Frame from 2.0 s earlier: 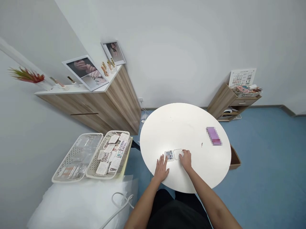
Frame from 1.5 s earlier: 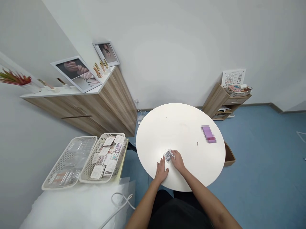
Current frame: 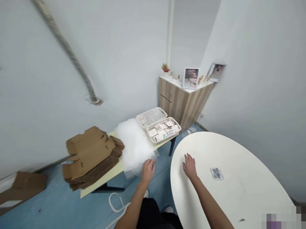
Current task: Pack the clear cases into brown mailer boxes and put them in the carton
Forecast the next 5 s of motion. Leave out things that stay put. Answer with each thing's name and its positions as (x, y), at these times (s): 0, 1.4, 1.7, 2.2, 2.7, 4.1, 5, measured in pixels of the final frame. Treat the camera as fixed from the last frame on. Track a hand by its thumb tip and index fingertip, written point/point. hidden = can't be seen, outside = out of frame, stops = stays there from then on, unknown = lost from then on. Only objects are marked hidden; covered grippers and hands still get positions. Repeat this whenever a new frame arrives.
brown cardboard mailer box: (89, 151) (73, 154) (65, 146) (145, 135) (190, 177) (195, 174) (192, 175)
left hand: (153, 164)/(156, 162) (84, 170)/(79, 163) (78, 163)/(52, 160) (136, 149)/(128, 139) (177, 188)/(180, 181) (184, 188)/(196, 174) unknown
right hand: (186, 163)/(184, 155) (101, 158)/(99, 159) (90, 140)/(88, 141) (161, 146)/(158, 150) (191, 198)/(188, 199) unknown

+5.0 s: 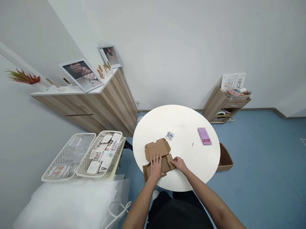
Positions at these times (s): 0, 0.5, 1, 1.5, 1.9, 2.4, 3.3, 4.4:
brown cardboard mailer box: (159, 158) (159, 158) (160, 156) (160, 156) (161, 156) (160, 156) (156, 152) (147, 135)
right hand: (171, 162)/(173, 163) (172, 162)/(172, 161) (169, 174)/(162, 154) (169, 174)/(162, 153) (169, 174)/(162, 153) (169, 174)/(162, 154) (170, 140)/(170, 135) (142, 157)/(140, 156)

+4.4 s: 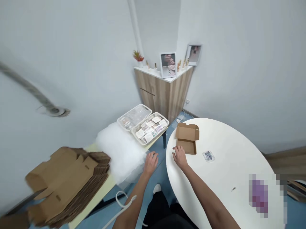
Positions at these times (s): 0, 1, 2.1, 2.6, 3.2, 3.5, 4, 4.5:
white foam wrapping sheet: hidden (117, 155) (195, 174) (215, 186) (213, 181) (207, 178) stops
left hand: (157, 158)/(159, 155) (126, 180)/(125, 169) (199, 191)/(202, 178) (211, 189)/(206, 173) (199, 182)/(201, 167) (197, 184)/(199, 168) (194, 186)/(199, 176) (195, 185)/(199, 171)
right hand: (175, 153)/(173, 150) (134, 168)/(133, 167) (237, 192)/(230, 186) (236, 218)/(230, 214) (224, 177)/(220, 173) (212, 163)/(213, 151) (210, 161)/(210, 152) (214, 164)/(215, 154)

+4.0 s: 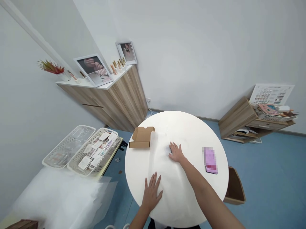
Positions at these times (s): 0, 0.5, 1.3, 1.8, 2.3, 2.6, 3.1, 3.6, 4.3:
small clear plastic case: (169, 149) (169, 149) (176, 147) (184, 155) (174, 169) (174, 170) (174, 170) (174, 170) hidden
white foam wrapping sheet: (167, 177) (166, 176) (163, 173) (174, 171) (174, 171) (175, 177) (175, 177) (173, 175) (175, 171)
left hand: (160, 190)/(161, 176) (161, 187)/(160, 172) (159, 180)/(156, 165) (174, 171)/(173, 155) (163, 186)/(167, 173) (163, 196)/(168, 186) (163, 192)/(166, 193) (164, 175)/(166, 173) (169, 178)/(175, 168)
right hand: (170, 155)/(169, 145) (175, 155)/(174, 145) (177, 153)/(177, 143) (187, 164)/(186, 151) (180, 176)/(173, 163) (180, 194)/(179, 186) (186, 201)/(182, 195) (183, 175)/(182, 175) (179, 176)/(177, 168)

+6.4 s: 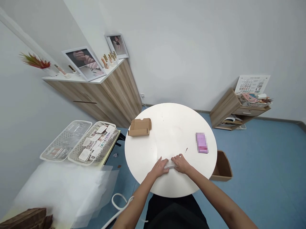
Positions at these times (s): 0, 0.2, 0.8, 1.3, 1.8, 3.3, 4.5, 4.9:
white foam wrapping sheet: (170, 163) (169, 162) (169, 156) (170, 156) (169, 157) (167, 155) (179, 151) (185, 155)
left hand: (167, 168)/(169, 161) (166, 166)/(168, 162) (162, 159)/(165, 151) (168, 165)/(172, 156) (166, 162)/(169, 156) (167, 169)/(171, 160) (174, 159)/(177, 159) (175, 165)/(183, 161)
right hand: (175, 166)/(171, 161) (173, 163)/(172, 161) (172, 154)/(172, 150) (179, 159)/(181, 156) (174, 161)/(172, 156) (172, 164)/(171, 155) (178, 169)/(176, 158) (183, 174)/(181, 161)

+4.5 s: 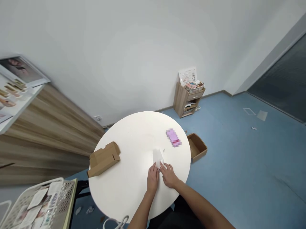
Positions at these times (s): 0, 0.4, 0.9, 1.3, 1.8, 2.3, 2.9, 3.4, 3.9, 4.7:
brown cardboard mailer box: (104, 159) (104, 159) (104, 159) (104, 159) (104, 159) (104, 159) (107, 161) (140, 152) (152, 150) (168, 153)
white foam wrapping sheet: (158, 159) (166, 159) (167, 158) (166, 159) (164, 151) (163, 154) (164, 156) (165, 156) (169, 159) (168, 158)
left hand: (157, 170)/(160, 167) (161, 174)/(166, 165) (162, 171)/(167, 163) (162, 170)/(168, 162) (162, 154)/(163, 150) (159, 152)/(158, 148) (112, 172)/(111, 166) (142, 170)/(145, 168) (154, 169)/(158, 165) (166, 173)/(170, 167)
right hand: (165, 176)/(158, 167) (171, 178)/(164, 167) (167, 170)/(163, 164) (169, 169)/(165, 166) (165, 153)/(163, 151) (165, 160)/(162, 153) (165, 160)/(164, 154) (166, 160)/(165, 152) (168, 162)/(171, 155) (169, 158)/(170, 156)

